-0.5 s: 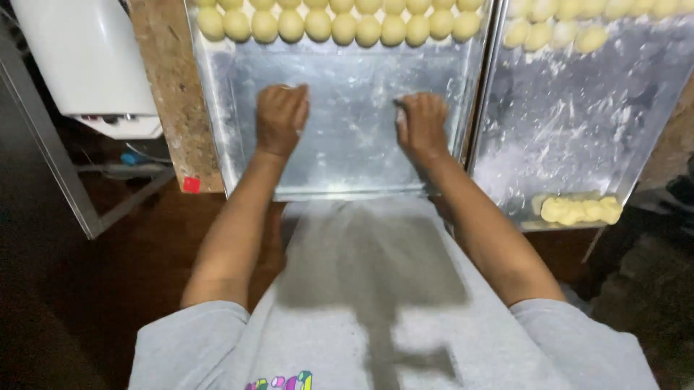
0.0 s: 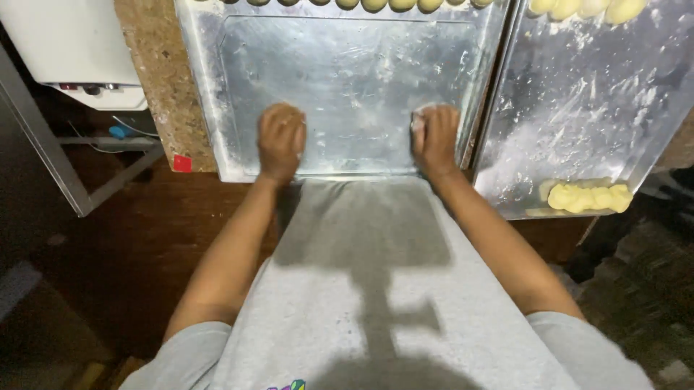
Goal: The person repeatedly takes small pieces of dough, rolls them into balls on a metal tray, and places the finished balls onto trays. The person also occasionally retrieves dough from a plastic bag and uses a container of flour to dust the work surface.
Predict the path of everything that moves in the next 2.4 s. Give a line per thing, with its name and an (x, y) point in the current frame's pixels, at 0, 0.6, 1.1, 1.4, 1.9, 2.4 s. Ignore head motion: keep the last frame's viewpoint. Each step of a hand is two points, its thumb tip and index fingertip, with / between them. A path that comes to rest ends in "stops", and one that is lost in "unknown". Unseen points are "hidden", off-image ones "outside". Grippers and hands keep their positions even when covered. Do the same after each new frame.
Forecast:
left hand: (305, 111)/(304, 107) (305, 92)/(298, 97) (338, 97)/(332, 98) (336, 100)/(331, 98) (315, 109)/(306, 99) (260, 120)/(227, 82)
right hand: (412, 112)/(414, 112) (410, 106)/(417, 104) (378, 104)/(389, 109) (376, 103)/(386, 108) (399, 110)/(423, 89) (374, 92)/(382, 97)

